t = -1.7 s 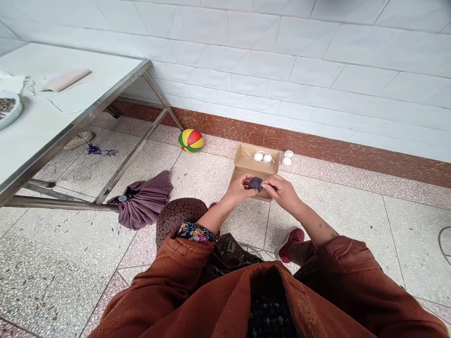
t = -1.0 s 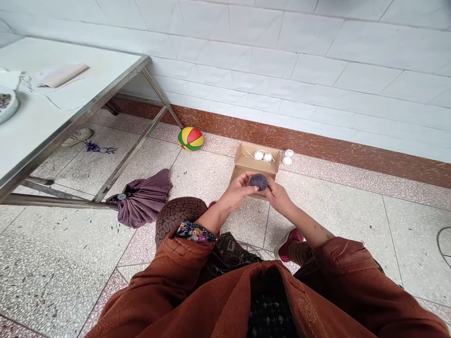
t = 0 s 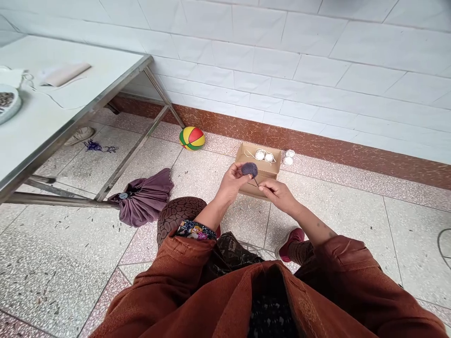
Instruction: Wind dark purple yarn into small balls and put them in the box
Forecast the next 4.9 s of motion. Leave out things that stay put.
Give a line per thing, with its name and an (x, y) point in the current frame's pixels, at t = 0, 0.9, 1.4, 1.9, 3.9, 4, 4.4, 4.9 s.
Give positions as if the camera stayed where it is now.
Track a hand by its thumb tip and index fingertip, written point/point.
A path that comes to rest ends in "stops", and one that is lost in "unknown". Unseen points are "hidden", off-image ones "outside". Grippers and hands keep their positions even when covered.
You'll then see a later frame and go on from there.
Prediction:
larger dark purple yarn ball: (249, 170) (259, 183) (266, 198) (259, 189) (252, 220) (254, 224) (258, 221) (263, 221)
left hand: (253, 177)/(248, 166) (261, 190)/(260, 178) (265, 206)/(269, 183) (265, 197)/(262, 186) (251, 227)/(258, 214) (252, 231)/(261, 217) (256, 223)/(263, 213) (264, 233)/(267, 204)
right hand: (260, 188)/(259, 192) (261, 192)/(260, 194) (268, 185)/(267, 190) (261, 203)/(261, 206) unknown

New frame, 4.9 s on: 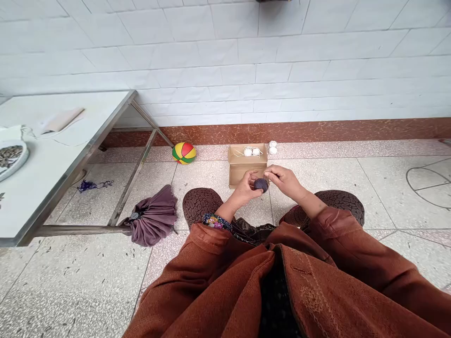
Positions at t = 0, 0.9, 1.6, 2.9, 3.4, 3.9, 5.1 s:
larger dark purple yarn ball: (261, 185) (265, 190) (259, 189) (254, 185) (262, 189) (255, 191) (252, 165)
left hand: (263, 192)/(260, 173) (267, 196)/(264, 176) (262, 195)/(257, 175) (258, 188)/(252, 180) (263, 194)/(261, 179) (259, 195)/(256, 186) (252, 166)/(251, 159)
right hand: (265, 174)/(264, 178) (264, 178)/(264, 183) (258, 178)/(258, 182) (260, 200)/(261, 204) (265, 182)/(264, 187) (258, 188)/(257, 190) (259, 169)/(259, 173)

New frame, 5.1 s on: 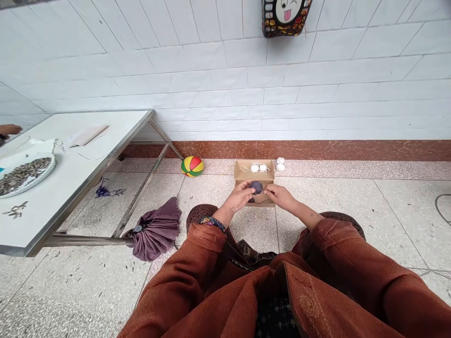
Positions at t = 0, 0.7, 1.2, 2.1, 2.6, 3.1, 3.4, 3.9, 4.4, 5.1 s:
larger dark purple yarn ball: (256, 188) (267, 185) (255, 183) (261, 186) (259, 180) (269, 189) (260, 178) (269, 189) (258, 176) (271, 192)
left hand: (256, 190)/(256, 181) (265, 189)/(265, 170) (258, 188)/(256, 177) (264, 194)/(262, 173) (263, 184)/(261, 175) (270, 196)/(270, 175) (264, 182)/(261, 174) (271, 197)/(269, 174) (263, 181)/(257, 174) (271, 200)/(270, 176)
right hand: (264, 191)/(264, 195) (266, 172)/(266, 177) (260, 191)/(260, 194) (266, 181)/(266, 185) (264, 194)/(266, 198) (270, 177)/(270, 181) (266, 188)/(266, 192) (271, 179)/(270, 183) (267, 190)/(268, 195) (272, 181)/(271, 184)

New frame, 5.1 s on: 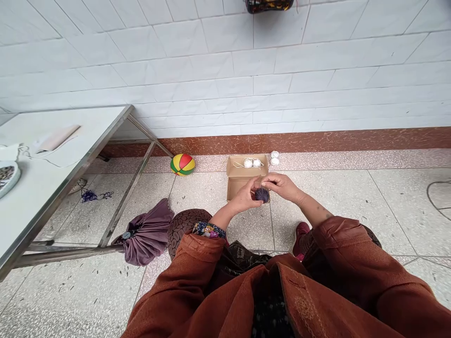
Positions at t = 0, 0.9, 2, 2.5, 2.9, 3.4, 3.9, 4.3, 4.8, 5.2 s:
larger dark purple yarn ball: (262, 194) (258, 194) (263, 197) (250, 186) (262, 195) (250, 187) (261, 191) (251, 187) (260, 189) (250, 186)
left hand: (262, 203)/(261, 176) (260, 202)/(259, 179) (262, 205)/(261, 176) (255, 191)/(253, 182) (262, 202)/(264, 180) (254, 191)/(251, 182) (260, 197)/(262, 182) (256, 193)/(253, 182) (261, 197)/(261, 180) (256, 191)/(252, 181)
right hand: (262, 184)/(261, 187) (260, 190)/(260, 192) (262, 182)/(263, 186) (256, 202)/(259, 205) (262, 182)/(264, 185) (256, 198)/(258, 202) (262, 184)/(264, 189) (256, 199)/(258, 202) (263, 186)/(264, 190) (255, 200)/(257, 204)

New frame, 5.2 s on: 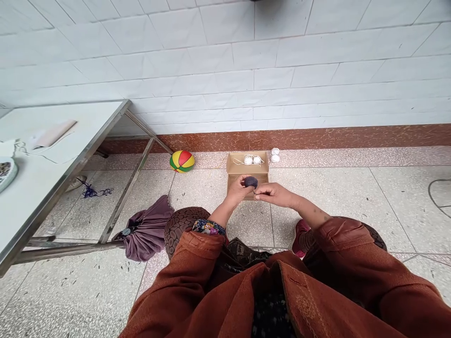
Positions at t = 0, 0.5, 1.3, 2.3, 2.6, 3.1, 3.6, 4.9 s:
larger dark purple yarn ball: (250, 183) (263, 190) (264, 196) (265, 192) (254, 182) (264, 196) (258, 186) (251, 183)
left hand: (256, 188)/(252, 178) (262, 196)/(265, 179) (264, 203)/(265, 181) (264, 198)/(264, 176) (256, 186)/(254, 177) (266, 203)/(264, 180) (259, 191)/(260, 180) (254, 187)/(253, 178)
right hand: (255, 198)/(257, 202) (263, 182)/(263, 187) (263, 179)/(262, 183) (264, 179)/(265, 184) (260, 189)/(258, 192) (263, 178)/(263, 181) (261, 190)/(257, 189) (257, 197)/(259, 201)

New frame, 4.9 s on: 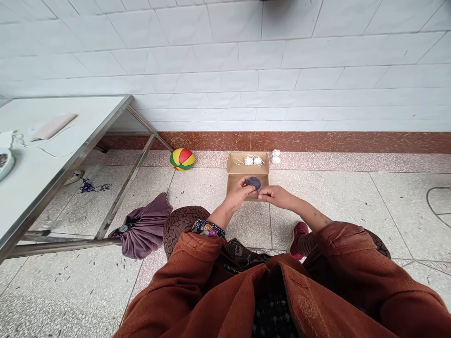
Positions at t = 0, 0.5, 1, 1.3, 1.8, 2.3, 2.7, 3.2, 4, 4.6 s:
larger dark purple yarn ball: (252, 184) (267, 194) (253, 185) (263, 194) (258, 186) (262, 192) (261, 187) (257, 188) (251, 182) (266, 191)
left hand: (256, 188)/(255, 179) (268, 202)/(269, 178) (259, 188)/(256, 181) (266, 200)/(269, 192) (260, 190)/(260, 181) (265, 200)/(264, 183) (262, 190)/(262, 181) (263, 194)/(260, 184) (255, 182)/(252, 178) (264, 195)/(265, 176)
right hand: (258, 198)/(260, 202) (264, 182)/(266, 187) (258, 197)/(259, 199) (265, 182)/(265, 185) (262, 191)/(260, 193) (264, 183)/(264, 186) (263, 187)/(261, 190) (259, 184)/(259, 187) (259, 190)/(260, 194) (261, 181)/(262, 185)

